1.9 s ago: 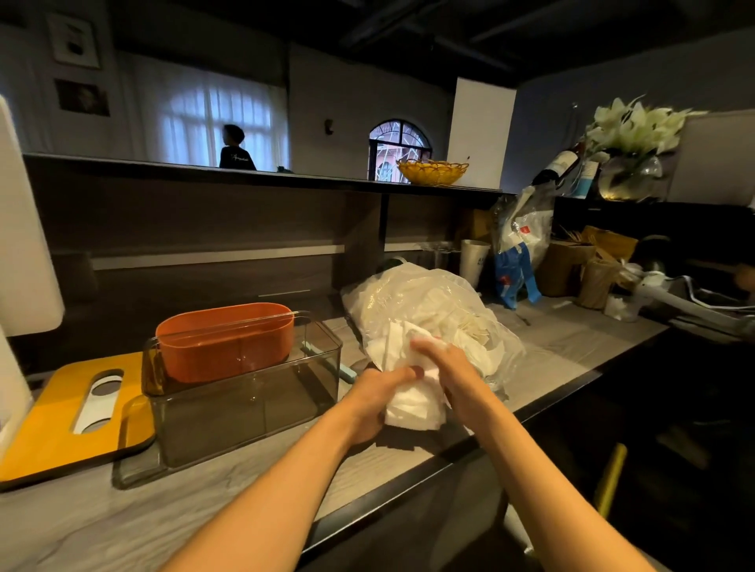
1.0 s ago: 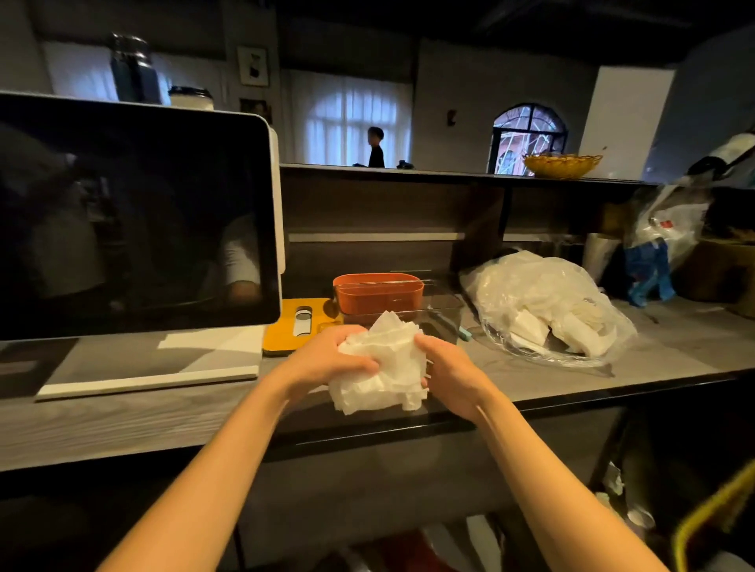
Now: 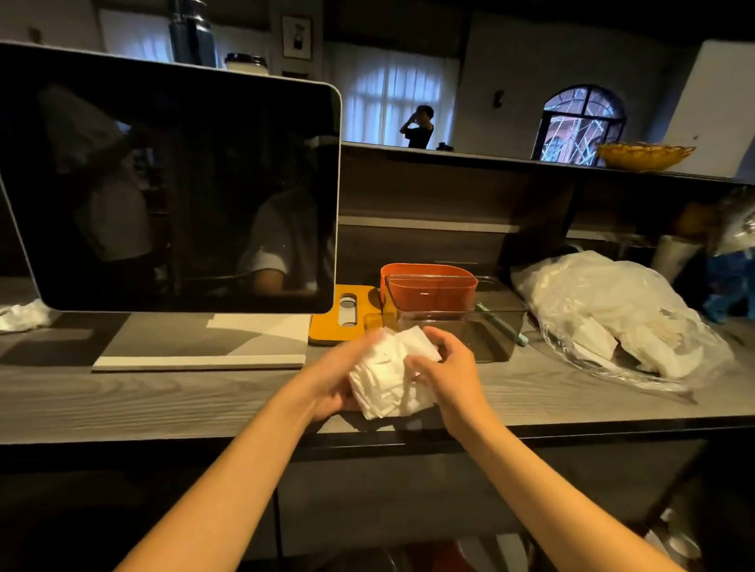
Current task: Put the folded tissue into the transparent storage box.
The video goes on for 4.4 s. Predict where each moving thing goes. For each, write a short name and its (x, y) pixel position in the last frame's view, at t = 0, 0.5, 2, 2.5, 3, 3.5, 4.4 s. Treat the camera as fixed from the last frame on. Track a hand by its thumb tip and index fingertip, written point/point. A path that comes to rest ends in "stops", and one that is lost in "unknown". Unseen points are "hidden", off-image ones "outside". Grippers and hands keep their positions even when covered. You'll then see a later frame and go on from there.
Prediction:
stack of white tissues: (393, 373) (401, 375) (402, 364) (403, 372) (403, 375) (395, 366) (409, 378)
left hand: (385, 334)/(392, 356) (408, 369)/(416, 315) (375, 328)/(372, 322) (374, 328)/(375, 322) (418, 377)/(403, 339) (377, 322)/(374, 316) (426, 369)/(415, 341)
right hand: (406, 360)/(417, 327) (414, 367)/(403, 331) (429, 332)/(430, 327) (436, 339)/(430, 330) (428, 328)/(415, 352) (418, 320)/(406, 330) (442, 323)/(431, 356)

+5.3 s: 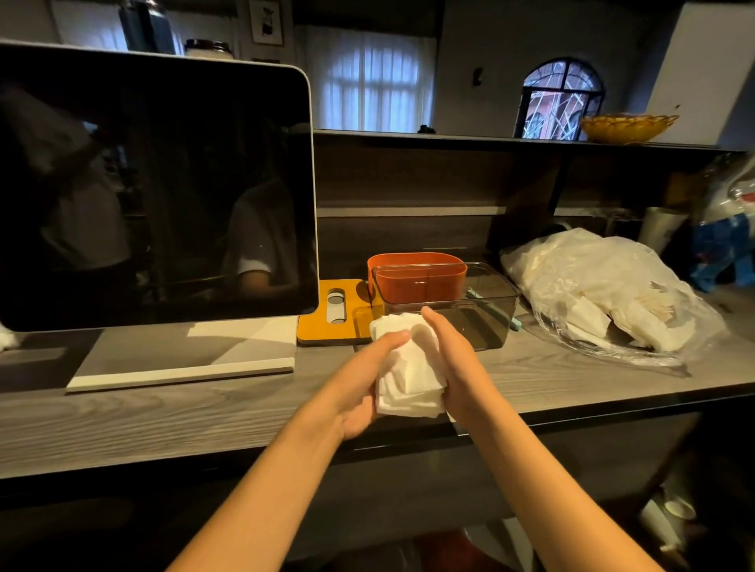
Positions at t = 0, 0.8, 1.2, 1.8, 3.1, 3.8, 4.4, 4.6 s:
stack of white tissues: (409, 366) (400, 359) (405, 357) (403, 359) (435, 313) (424, 254) (404, 309) (408, 317)
left hand: (415, 339)/(413, 342) (390, 344)/(385, 332) (395, 361)/(381, 330) (381, 319)/(378, 312) (443, 308)/(431, 300) (403, 225)/(396, 255) (375, 257)/(383, 272) (374, 259)/(377, 278)
right hand: (418, 308)/(405, 319) (408, 363)/(396, 352) (416, 360)/(422, 319) (416, 331)/(418, 324) (432, 234)/(429, 273) (419, 241)/(433, 247) (389, 288)/(407, 279) (396, 274)/(413, 273)

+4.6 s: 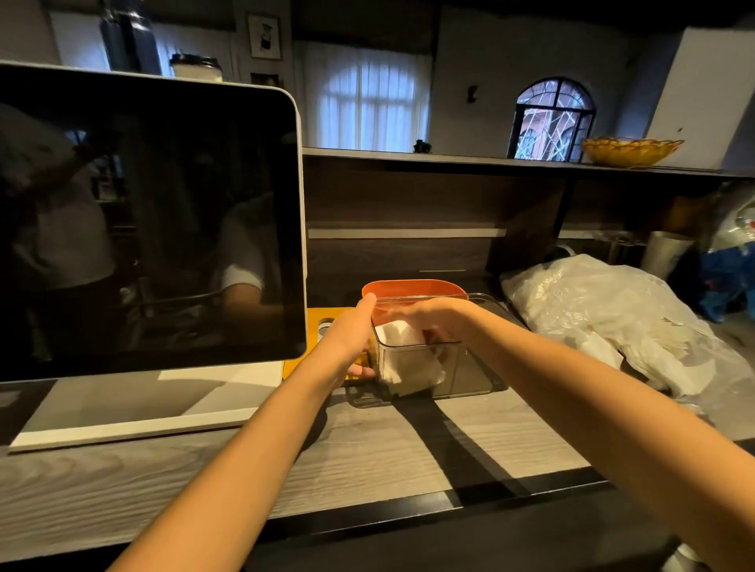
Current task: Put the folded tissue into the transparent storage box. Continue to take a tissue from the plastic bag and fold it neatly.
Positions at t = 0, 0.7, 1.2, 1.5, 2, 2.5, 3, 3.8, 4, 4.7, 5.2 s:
stack of white tissues: hidden hidden hidden hidden (637, 359) (647, 346) (634, 355) (566, 352) (557, 350) (562, 353) (577, 351)
left hand: (369, 294)/(372, 311) (367, 283)/(372, 304) (430, 225)/(447, 227) (577, 280)/(607, 283) (645, 323)/(647, 329) (621, 323)/(611, 321) (607, 321)/(612, 330) (568, 345)/(579, 344) (552, 339)/(567, 337) (553, 339)/(570, 343) (537, 319)/(583, 335)
right hand: (393, 309)/(411, 305) (394, 279)/(401, 318) (491, 219)/(461, 237) (662, 278)/(635, 278) (630, 364)/(658, 343) (659, 338)/(653, 329) (659, 329)/(645, 342) (634, 337)/(631, 347) (579, 338)/(609, 351) (641, 339)/(646, 341) (607, 329)/(599, 327)

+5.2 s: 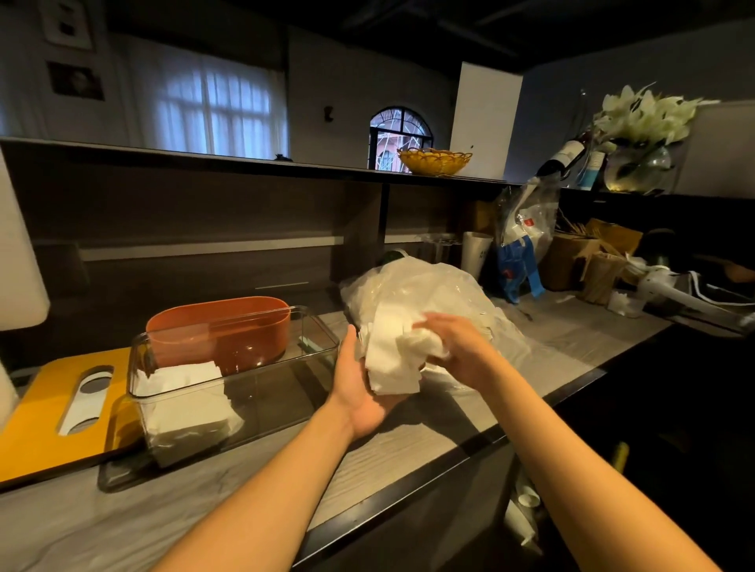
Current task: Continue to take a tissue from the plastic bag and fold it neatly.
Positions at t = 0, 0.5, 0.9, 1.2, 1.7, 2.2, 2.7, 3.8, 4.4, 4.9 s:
left hand: (351, 325)/(398, 334) (386, 346)/(395, 347) (388, 333)/(403, 337) (392, 344)/(391, 341) (386, 346)/(394, 343) (402, 355)/(397, 340) (387, 338)/(388, 331) (400, 349)/(386, 332) (394, 350)/(382, 335) (400, 356)/(395, 337)
right hand: (415, 325)/(409, 324) (444, 306)/(446, 293) (420, 306)/(415, 317) (421, 315)/(416, 318) (437, 329)/(458, 301) (416, 336)/(435, 302) (413, 332)/(410, 335) (413, 343)/(404, 345) (438, 328)/(436, 322) (417, 333)/(410, 326)

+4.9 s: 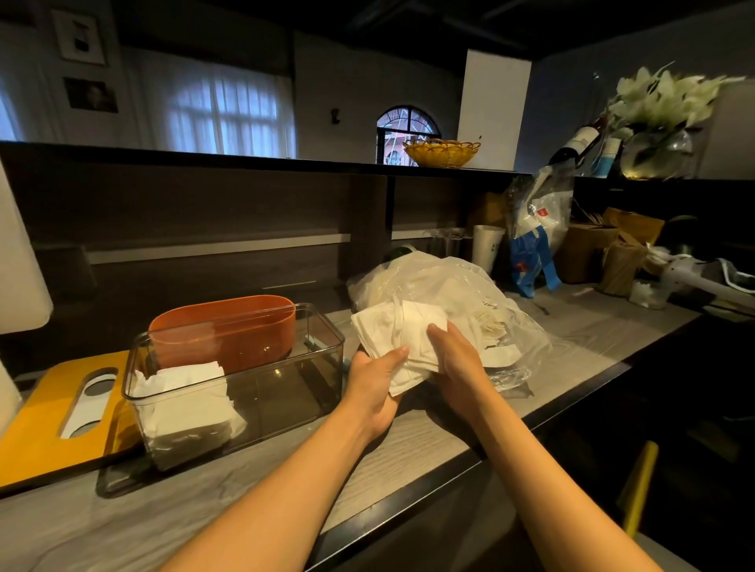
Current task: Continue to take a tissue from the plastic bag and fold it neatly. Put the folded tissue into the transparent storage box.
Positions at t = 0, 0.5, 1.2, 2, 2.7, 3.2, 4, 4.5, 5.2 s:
stack of white tissues: (400, 341) (394, 355) (415, 360) (349, 462) (212, 488) (214, 498) (213, 518) (218, 495) (214, 315)
left hand: (410, 352)/(404, 333) (386, 333)/(402, 333) (426, 357)/(427, 345) (354, 466)/(351, 437) (160, 430)/(177, 423) (165, 437)/(189, 425) (175, 444)/(200, 447) (198, 443)/(198, 428) (203, 315)/(207, 294)
right hand: (428, 329)/(419, 321) (459, 320)/(467, 305) (428, 326)/(416, 321) (351, 432)/(350, 387) (235, 409)/(268, 387) (238, 421)/(235, 421) (231, 428)/(228, 472) (249, 417)/(229, 440) (224, 285)/(233, 299)

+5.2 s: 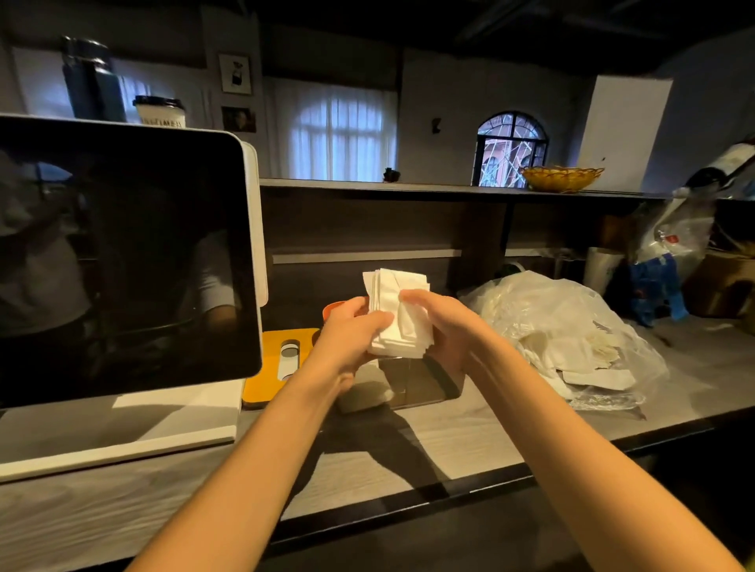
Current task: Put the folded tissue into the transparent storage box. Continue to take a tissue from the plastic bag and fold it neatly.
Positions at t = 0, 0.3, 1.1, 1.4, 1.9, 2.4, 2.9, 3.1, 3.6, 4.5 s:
stack of white tissues: (399, 313) (412, 318) (396, 363) (396, 371) stops
left hand: (389, 312)/(387, 297) (343, 289)/(343, 285) (327, 315)/(327, 304) (321, 309)/(327, 302) (330, 299)/(347, 282) (498, 304)/(514, 299) (569, 315)/(558, 310) (541, 300)/(530, 291) (517, 304)/(512, 310) (519, 309)/(516, 303)
right hand: (399, 292)/(400, 302) (404, 304)/(418, 307) (382, 315)/(404, 322) (390, 294)/(409, 316) (383, 260)/(372, 285) (560, 288)/(534, 293) (619, 305)/(596, 312) (592, 293)/(573, 304) (530, 313)/(545, 316) (540, 315)/(549, 329)

